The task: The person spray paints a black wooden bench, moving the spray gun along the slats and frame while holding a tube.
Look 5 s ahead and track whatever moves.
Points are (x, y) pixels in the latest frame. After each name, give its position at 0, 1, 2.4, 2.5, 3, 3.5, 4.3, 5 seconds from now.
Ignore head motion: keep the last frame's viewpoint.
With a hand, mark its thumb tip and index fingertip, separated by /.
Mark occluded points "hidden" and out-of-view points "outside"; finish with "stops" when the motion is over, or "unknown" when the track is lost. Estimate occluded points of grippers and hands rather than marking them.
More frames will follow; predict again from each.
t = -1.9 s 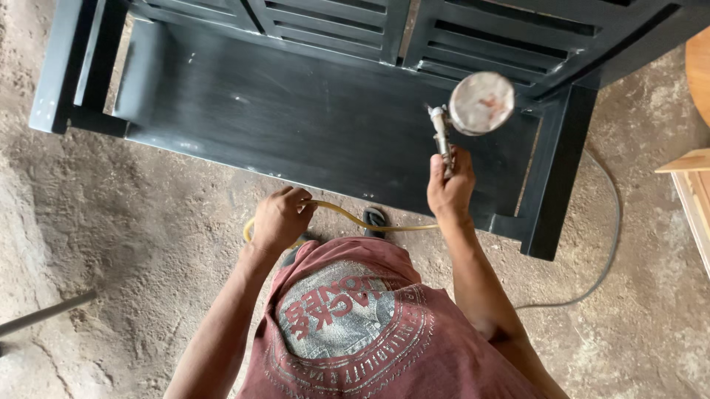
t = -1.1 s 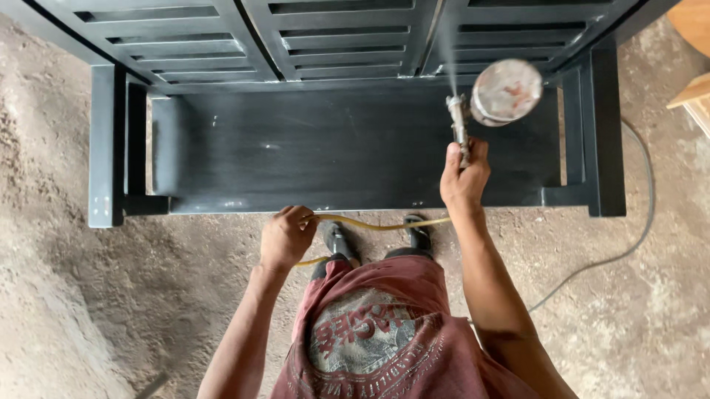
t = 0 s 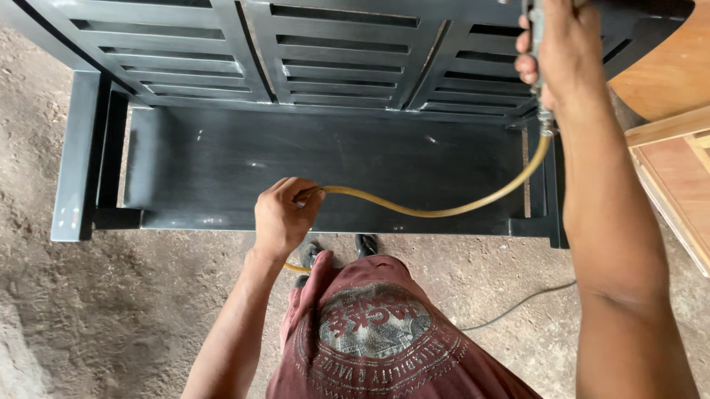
metal spray gun with paint cup: (538, 50) (635, 21) (297, 64) (265, 62) (185, 64) (255, 96) (233, 92) (235, 53)
yellow air hose: (399, 209) (453, 213) (175, 229) (166, 228) (147, 226) (161, 226) (170, 226) (192, 225)
left hand: (321, 192)/(315, 185) (370, 195)/(364, 192) (115, 211)/(110, 210) (109, 209)/(102, 207) (93, 208)/(87, 208) (123, 208)/(119, 204) (131, 210)/(127, 208) (131, 203)/(126, 200)
right hand: outside/(530, 24) (676, 3)/(642, 41) (272, 109)/(285, 115) (245, 106)/(262, 115) (169, 120)/(189, 124) (229, 143)/(251, 146) (206, 143)/(233, 142) (224, 60)/(242, 75)

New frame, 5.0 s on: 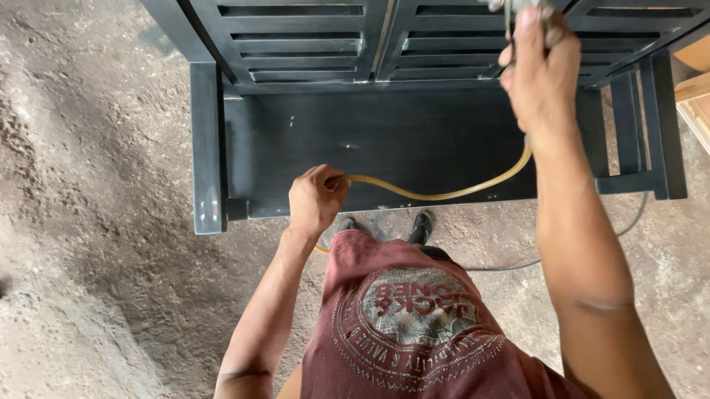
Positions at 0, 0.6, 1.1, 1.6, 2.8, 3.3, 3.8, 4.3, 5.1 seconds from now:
metal spray gun with paint cup: (532, 9) (456, 118) (462, 123) (460, 115) (360, 110) (329, 57) (274, 45) (286, 32) outside
yellow air hose: (410, 195) (384, 227) (409, 225) (410, 229) (310, 261) (294, 233) (275, 227) (273, 221) (261, 211)
left hand: (346, 179)/(340, 177) (362, 213)/(356, 212) (385, 221)/(382, 217) (386, 238)/(380, 232) (270, 270)/(265, 268) (250, 254)/(244, 253) (230, 249)/(224, 247) (225, 240)/(219, 239) (212, 237)/(206, 236)
right hand: (534, 16)/(514, 33) (437, 152)/(444, 151) (448, 157)/(454, 151) (450, 151)/(451, 141) (350, 157)/(353, 152) (316, 112)/(324, 105) (272, 105)/(283, 100) (279, 90)/(293, 88) (238, 53)/(256, 53)

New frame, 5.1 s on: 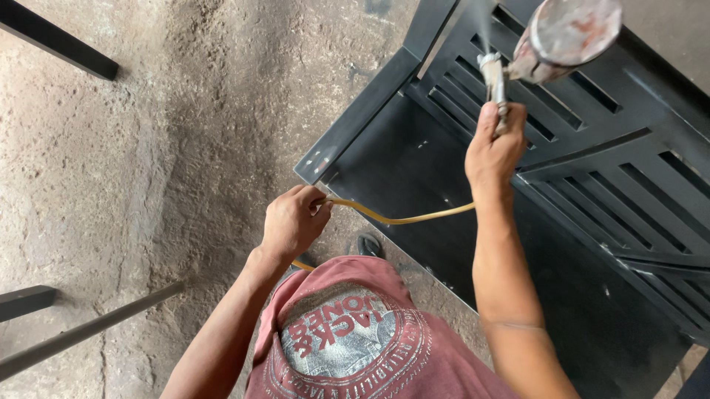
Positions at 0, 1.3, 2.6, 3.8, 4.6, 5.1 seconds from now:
metal spray gun with paint cup: (537, 58) (586, 32) (665, 132) outside (413, 200) (430, 160)
yellow air hose: (379, 218) (410, 234) (418, 254) (470, 278) (363, 305) (345, 267)
left hand: (328, 204)/(323, 199) (333, 206)/(328, 199) (361, 215)/(356, 211) (400, 223)/(393, 217) (329, 285)/(323, 280) (314, 270)/(309, 267)
right hand: (488, 102)/(494, 108) (608, 27)/(581, 72) (603, 159)/(590, 162) outside (409, 238)/(414, 238) (408, 184)/(410, 186)

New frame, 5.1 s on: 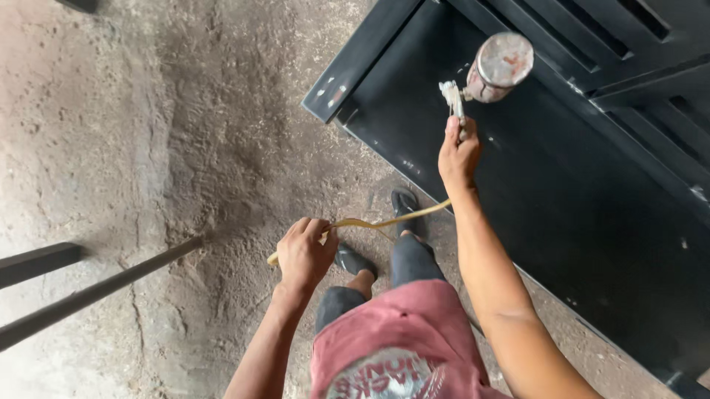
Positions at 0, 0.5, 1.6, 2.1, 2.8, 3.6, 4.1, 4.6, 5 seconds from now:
metal spray gun with paint cup: (483, 82) (482, 27) (530, 76) (501, 75) (528, 112) (455, 165) (419, 182) (442, 183) (464, 156)
yellow air hose: (372, 225) (402, 164) (419, 169) (417, 173) (425, 185) (385, 223) (373, 292) (421, 294) (440, 286)
left hand: (334, 230)/(328, 227) (369, 174)/(363, 172) (387, 169)/(381, 166) (389, 176)/(382, 171) (395, 181)/(390, 177) (359, 214)/(354, 209) (339, 289)/(332, 287) (388, 294)/(378, 296) (402, 284)/(394, 285)
right hand: (451, 117)/(453, 120) (455, 57)/(457, 68) (493, 107)/(500, 108) (472, 107)/(485, 105) (490, 135)/(503, 128) (441, 198)/(445, 185) (412, 224)/(416, 213) (445, 223)/(447, 211) (466, 203)/(465, 191)

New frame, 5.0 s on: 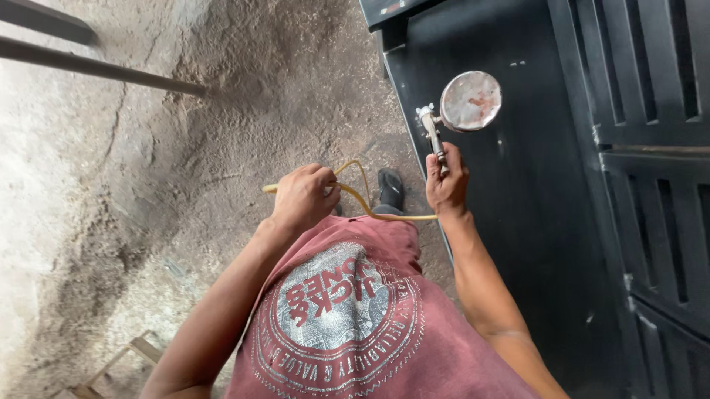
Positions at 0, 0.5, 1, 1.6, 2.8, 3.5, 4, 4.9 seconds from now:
metal spray gun with paint cup: (455, 113) (442, 86) (455, 102) (446, 15) outside outside outside (522, 6)
yellow air hose: (366, 208) (361, 203) (368, 202) (379, 210) (387, 209) (380, 208) (395, 201) (385, 201)
left hand: (336, 188)/(330, 185) (331, 185)/(324, 182) (343, 185)/(336, 183) (330, 176)/(322, 172) (331, 174)/(325, 171) (323, 171)/(318, 169) (331, 171)/(324, 169) (339, 172)/(332, 169)
right hand: (431, 155)/(438, 148) (419, 135)/(429, 134) (432, 143)/(439, 142) (442, 57)/(438, 71) (451, 11)/(455, 49) (437, 1)/(439, 44) outside/(486, 20) (488, 62)/(487, 81)

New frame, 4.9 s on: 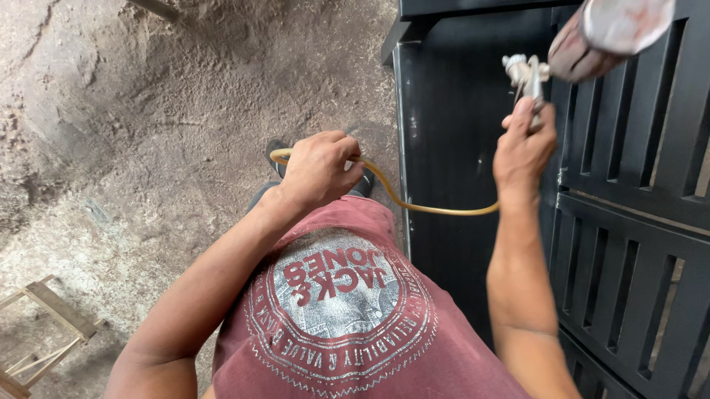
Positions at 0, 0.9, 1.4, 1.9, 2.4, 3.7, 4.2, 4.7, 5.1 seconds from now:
metal spray gun with paint cup: (571, 58) (441, 109) (487, 93) (520, 101) (456, 124) (265, 168) (282, 157) (331, 97) (310, 82)
yellow air hose: (399, 203) (372, 204) (385, 201) (385, 202) (353, 177) (205, 81) (211, 66) (289, 40) (295, 26)
left hand: (360, 165)/(351, 159) (355, 177)/(352, 174) (359, 175)/(352, 171) (355, 174)/(350, 168) (334, 154)/(329, 145) (217, 148)/(221, 140) (227, 114)/(229, 111) (291, 89)/(294, 86) (300, 78)/(301, 70)
right hand: (526, 99)/(514, 113) (418, 139)/(422, 143) (461, 122)/(455, 129) (485, 128)/(477, 133) (418, 157)/(434, 140) (240, 158)/(255, 157) (257, 145)/(268, 141) (300, 96)/(310, 101) (280, 76)/(300, 78)

